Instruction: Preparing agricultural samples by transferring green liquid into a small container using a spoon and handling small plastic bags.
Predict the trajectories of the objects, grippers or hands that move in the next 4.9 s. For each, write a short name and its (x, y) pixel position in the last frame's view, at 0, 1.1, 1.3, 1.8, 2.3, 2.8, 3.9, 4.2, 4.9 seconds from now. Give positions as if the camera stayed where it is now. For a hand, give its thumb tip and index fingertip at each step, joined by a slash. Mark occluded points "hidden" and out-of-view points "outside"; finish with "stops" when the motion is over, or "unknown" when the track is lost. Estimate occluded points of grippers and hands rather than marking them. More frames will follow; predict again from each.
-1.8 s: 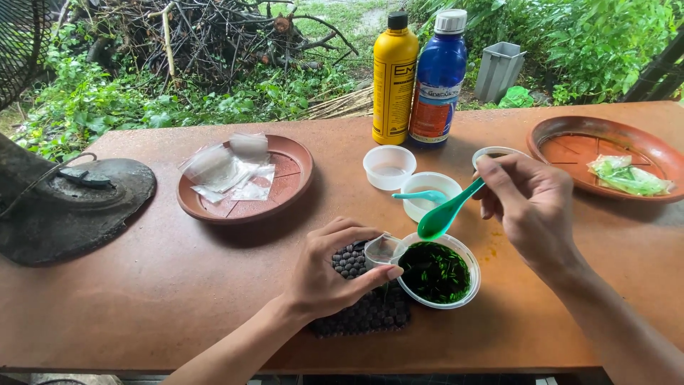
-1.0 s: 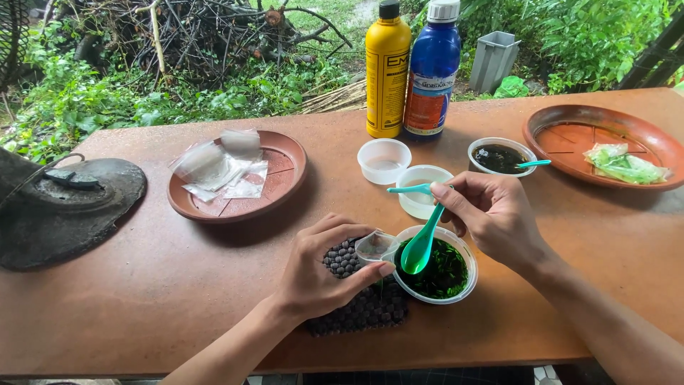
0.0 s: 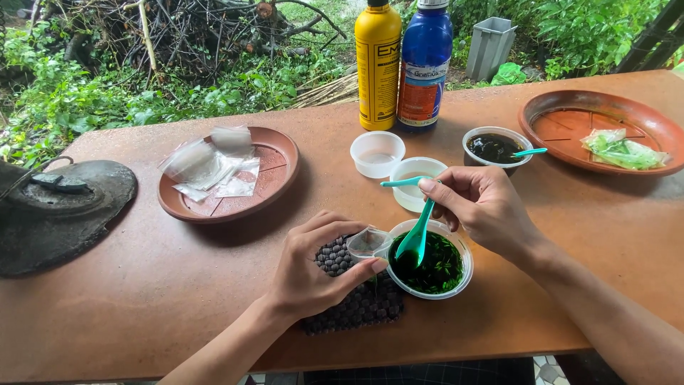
large green plastic soup spoon: (419, 230) (435, 202) (423, 203) (400, 216) (435, 201) (425, 213) (426, 217) (427, 221) (422, 229)
left hand: (385, 260)/(373, 235) (390, 275)/(379, 227) (394, 274)/(380, 226) (387, 260)/(372, 229) (385, 256)/(372, 230) (382, 253)/(369, 230) stops
right hand: (422, 186)/(425, 209) (452, 152)/(459, 178) (443, 149)/(453, 179) (435, 198)/(435, 199) (472, 152)/(466, 168) (450, 178)/(448, 190) (447, 176)/(447, 191) (441, 165)/(443, 193) (427, 180)/(431, 203)

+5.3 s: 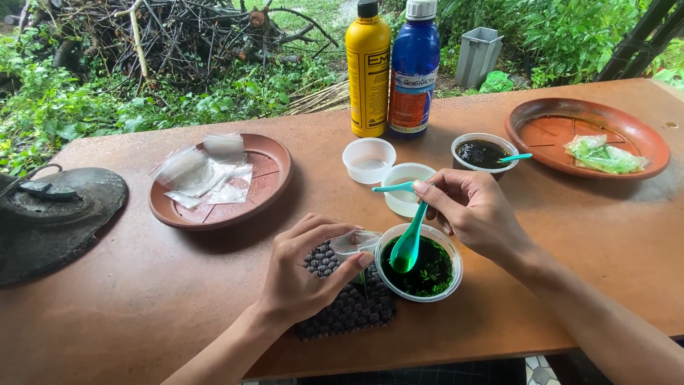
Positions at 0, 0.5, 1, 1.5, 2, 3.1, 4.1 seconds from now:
large green plastic soup spoon: (413, 233) (412, 233) (416, 232) (426, 220) (410, 210) (420, 217) (416, 234)
small clear plastic bag: (355, 246) (354, 246) (356, 248) (364, 256) (366, 258) (363, 257) (358, 250)
left hand: (370, 255)/(358, 232) (369, 257)/(358, 232) (370, 257)/(359, 233) (383, 280)/(365, 234) (387, 283)/(365, 237) (385, 284)/(362, 237) (374, 264)/(361, 238)
right hand: (415, 187)/(423, 209) (414, 187)/(422, 210) (420, 182)/(424, 204) (434, 170)/(442, 193) (433, 158)/(438, 185) (443, 164)/(441, 185) (418, 188)/(426, 208)

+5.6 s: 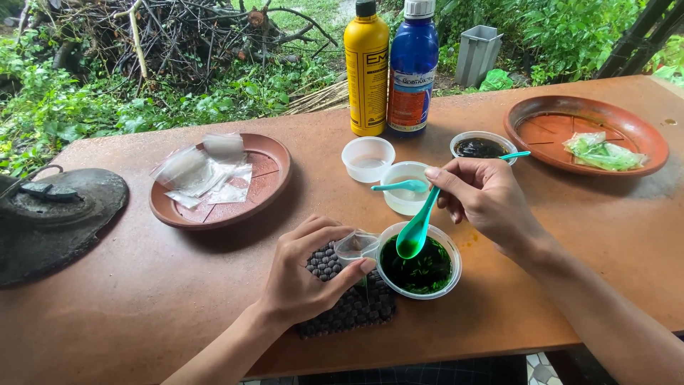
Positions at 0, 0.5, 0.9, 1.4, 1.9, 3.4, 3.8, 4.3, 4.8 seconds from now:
large green plastic soup spoon: (420, 220) (424, 206) (381, 222) (417, 197) (414, 225) (416, 230) (427, 218) (391, 214) (412, 208)
left hand: (372, 261)/(360, 238) (383, 279)/(362, 238) (377, 268)/(361, 236) (377, 264)/(359, 236) (374, 263)/(358, 237) (375, 263)/(359, 239) (383, 283)/(364, 239) (378, 270)/(363, 236) (377, 267)/(362, 237)
right hand: (429, 170)/(434, 195) (444, 153)/(447, 182) (410, 207)/(409, 207) (466, 154)/(456, 169) (422, 174)/(425, 199) (418, 183)/(423, 206) (431, 168)/(438, 191) (415, 161)/(414, 184) (453, 168)/(447, 176)

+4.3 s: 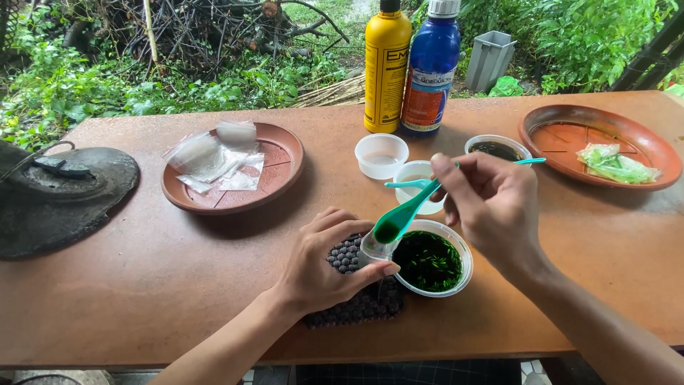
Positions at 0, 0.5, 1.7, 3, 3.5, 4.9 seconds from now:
large green plastic soup spoon: (407, 211) (429, 206) (429, 232) (438, 222) (440, 221) (406, 215)
right hand: (436, 159)/(433, 182) (475, 169)/(467, 176) (435, 185)/(438, 206) (442, 176)/(447, 198) (441, 179)/(449, 199) (451, 193)/(442, 197)

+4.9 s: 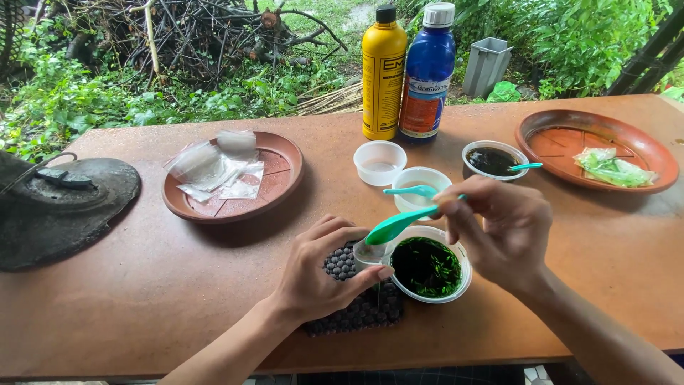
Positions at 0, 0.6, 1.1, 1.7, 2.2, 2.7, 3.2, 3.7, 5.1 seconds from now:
large green plastic soup spoon: (403, 221) (427, 228) (424, 229) (429, 229) (439, 219) (436, 211) (395, 228) (406, 222) (426, 232)
left hand: (390, 271)/(375, 237) (382, 255)/(369, 231) (387, 264)/(371, 233) (393, 277)/(373, 229) (389, 274)/(374, 235) (391, 274)/(375, 240) (393, 278)/(375, 238) (391, 277)/(375, 238) (389, 270)/(375, 240)
right hand: (447, 200)/(438, 203) (439, 181)/(439, 203) (435, 187)/(435, 206) (439, 182)/(441, 208) (452, 174)/(459, 196) (455, 164)/(464, 189) (423, 201)/(421, 209) (445, 191)/(441, 195) (431, 192)/(434, 212)

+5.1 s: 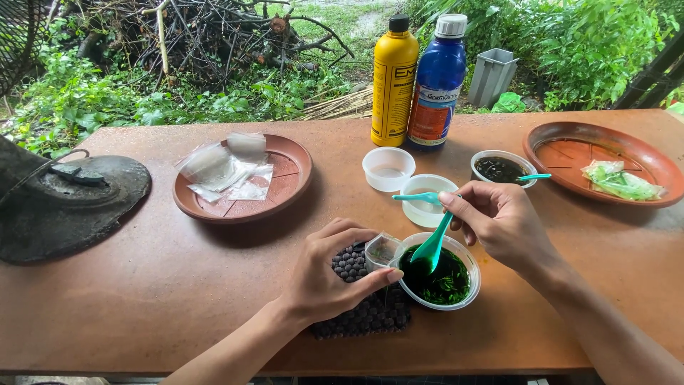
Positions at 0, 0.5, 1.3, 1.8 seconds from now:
large green plastic soup spoon: (436, 238) (436, 239) (449, 223) (409, 224)
right hand: (442, 199)/(444, 218) (442, 196)/(444, 218) (463, 178)/(470, 203) (444, 180)/(438, 197)

